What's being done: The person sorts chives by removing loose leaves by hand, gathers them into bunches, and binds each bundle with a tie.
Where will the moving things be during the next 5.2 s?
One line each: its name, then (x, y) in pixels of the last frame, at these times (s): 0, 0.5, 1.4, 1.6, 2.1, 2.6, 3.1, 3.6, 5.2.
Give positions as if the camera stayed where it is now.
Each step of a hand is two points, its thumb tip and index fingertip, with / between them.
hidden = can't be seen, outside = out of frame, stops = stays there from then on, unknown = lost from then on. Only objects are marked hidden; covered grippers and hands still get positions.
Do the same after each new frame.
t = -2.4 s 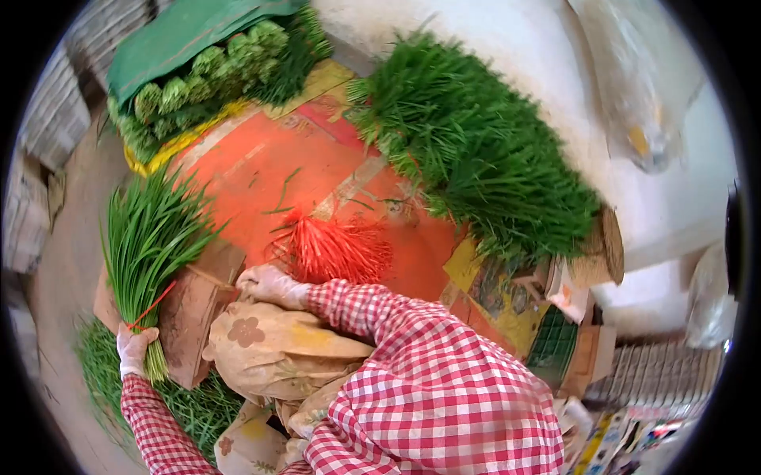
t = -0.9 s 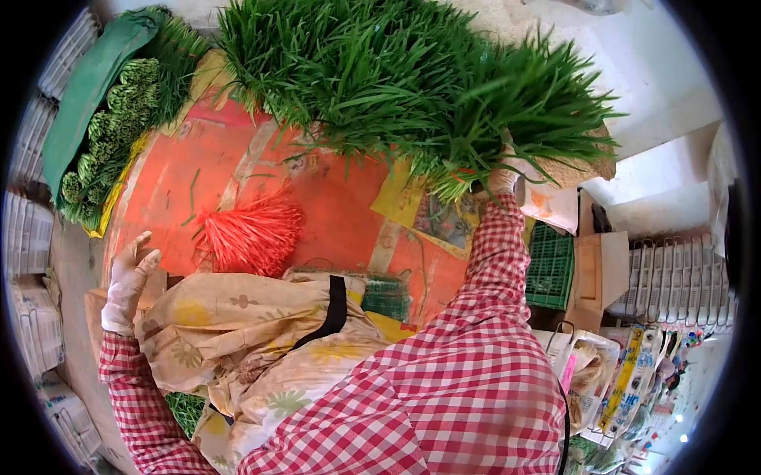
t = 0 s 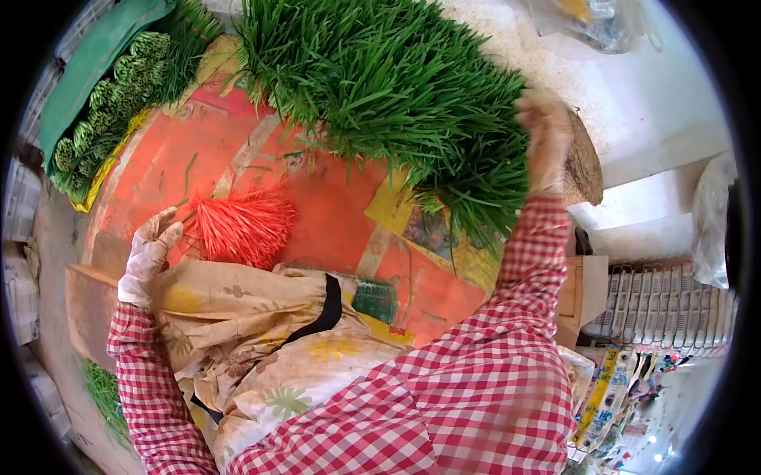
red plastic tie: hidden hidden hidden hidden (253, 209) (178, 263) (101, 336) (96, 365) hidden
left hand: (177, 230)/(175, 211) (135, 245)/(152, 231) (140, 291)/(151, 278) (137, 292)/(148, 279) (137, 293)/(147, 278) (140, 295)/(148, 280) (98, 369)/(103, 367) (112, 372)/(121, 374) unknown
right hand: (539, 97)/(535, 89) (351, 259)/(356, 256) (261, 222)/(261, 225) (245, 221)/(251, 214) (250, 223)/(258, 222) (319, 259)/(324, 257) (84, 337)/(82, 343) (89, 362)/(82, 360) unknown

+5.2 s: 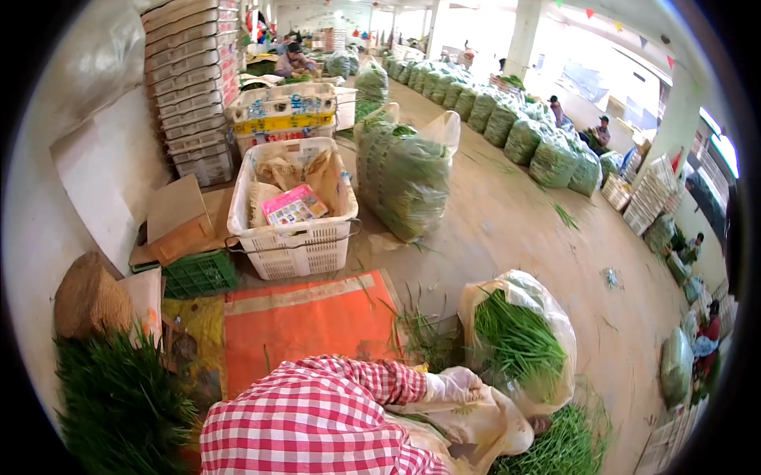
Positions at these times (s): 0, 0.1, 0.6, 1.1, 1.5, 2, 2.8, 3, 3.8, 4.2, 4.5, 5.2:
open plastic bag of chives: (518, 338) (518, 338) (518, 338) (524, 350) (518, 354) (514, 346) stops
loose bunch of chives: hidden hidden hidden hidden hidden (541, 362) (519, 390) (528, 376) (527, 392) (546, 399) (538, 398) (540, 389)

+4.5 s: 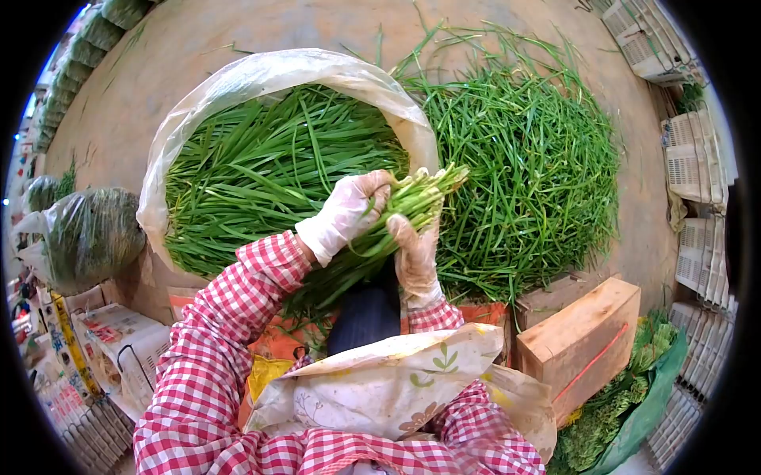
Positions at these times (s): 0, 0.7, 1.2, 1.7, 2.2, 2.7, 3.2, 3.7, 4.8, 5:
loose bunch of chives: (371, 232) (345, 242) (569, 195) hidden (665, 261) hidden outside outside (328, 453) (325, 455)
few stray chive stalks: hidden hidden (379, 211) (363, 263) (408, 188) hidden hidden hidden hidden hidden
left hand: (388, 194)/(396, 188) (336, 167)/(352, 130) unknown
right hand: (395, 215)/(422, 177) (418, 207)/(420, 183) (688, 203)/(684, 184) unknown

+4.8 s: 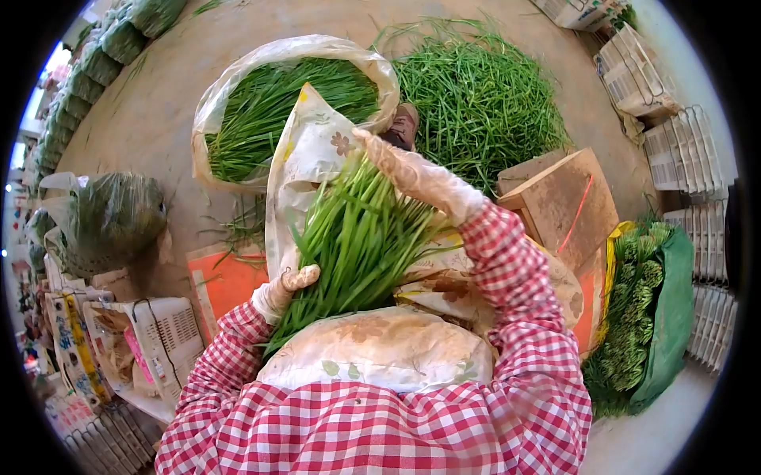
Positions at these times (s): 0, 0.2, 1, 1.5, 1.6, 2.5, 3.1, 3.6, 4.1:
loose bunch of chives: (351, 249) (348, 239) (368, 248) (332, 217) (326, 215) (332, 228) (345, 210) (378, 244) (381, 238)
left hand: (313, 267)/(335, 257) (309, 245)/(339, 247) (339, 297)/(345, 267) (319, 276)/(331, 267) (317, 271)/(334, 256) (307, 286)/(328, 270) (333, 281)/(333, 239) (287, 241)/(306, 182) (336, 303)/(350, 263)
right hand: (412, 101)/(391, 98) (465, 112)/(445, 117) (418, 135)/(420, 132) (385, 187)/(403, 163) (368, 203)/(389, 168) (395, 197)/(379, 181) (425, 202)/(380, 205) (435, 175)/(370, 174) (476, 122)/(403, 121)

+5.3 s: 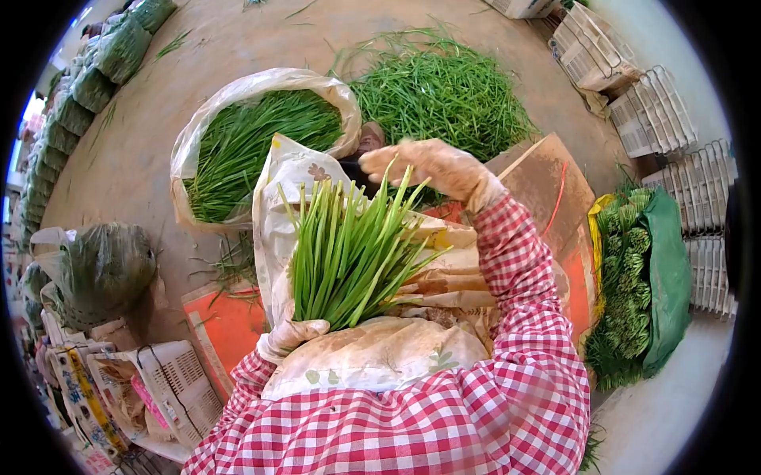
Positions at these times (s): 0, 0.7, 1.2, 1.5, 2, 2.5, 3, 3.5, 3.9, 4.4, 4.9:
loose bunch of chives: (351, 255) (335, 252) (311, 264) (289, 259) (272, 264) (277, 262) (294, 259) (299, 260) (312, 256) (293, 261) (307, 257)
handful of loose chive leaves: hidden (461, 232) (429, 104) (472, 136) (348, 240) (429, 213) (394, 117) (321, 203) (344, 141) (341, 195) (375, 121)
left hand: (323, 324)/(325, 288) (300, 315)/(318, 290) (264, 286)/(298, 270) (245, 289)/(282, 267) (235, 302)/(276, 266) (246, 299)/(278, 275) (265, 301)/(302, 275) (281, 306)/(316, 282) (282, 306)/(303, 294) (253, 294)/(296, 273) (270, 298)/(309, 275)
right hand: (410, 134)/(380, 160) (418, 169)/(400, 163) (519, 56)/(495, 48) (486, 52)/(477, 43) (326, 250)/(321, 217) (329, 254)/(321, 229) (385, 114)/(382, 107) (317, 221)/(307, 165) (346, 135)/(335, 128) (326, 205)/(327, 159) (364, 128)/(361, 119)

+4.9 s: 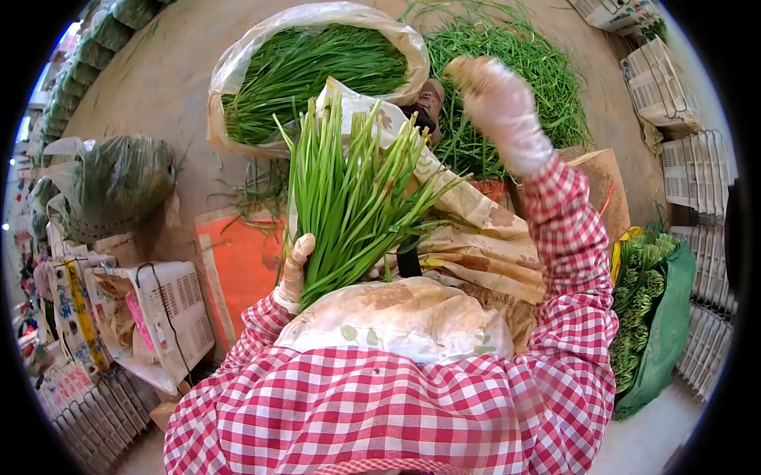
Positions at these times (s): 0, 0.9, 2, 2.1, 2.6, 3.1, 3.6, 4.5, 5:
loose bunch of chives: (354, 199) (351, 198) (319, 201) (318, 197) (342, 202) (358, 204) (374, 201) (350, 203) (302, 186)
handful of loose chive leaves: (466, 77) (558, 48) (563, 133) (518, 187) (464, 217) (529, 148) (490, 76) (413, 93) (467, 216)
left hand: (305, 237)/(350, 219) (309, 241)/(347, 214) (266, 234)/(316, 209) (268, 233)/(318, 208) (294, 240)/(327, 224) (310, 251)/(336, 241) (326, 235)/(352, 230) (276, 241)/(324, 222) (241, 220)/(303, 183)
right hand: (453, 80)/(451, 70) (527, 47)/(531, 49) (458, 100)/(465, 96) (395, 199)/(404, 173) (527, 142)/(499, 150) (415, 167)/(409, 139) (474, 75)/(477, 69) (416, 88)/(416, 79) (399, 160)/(394, 150)

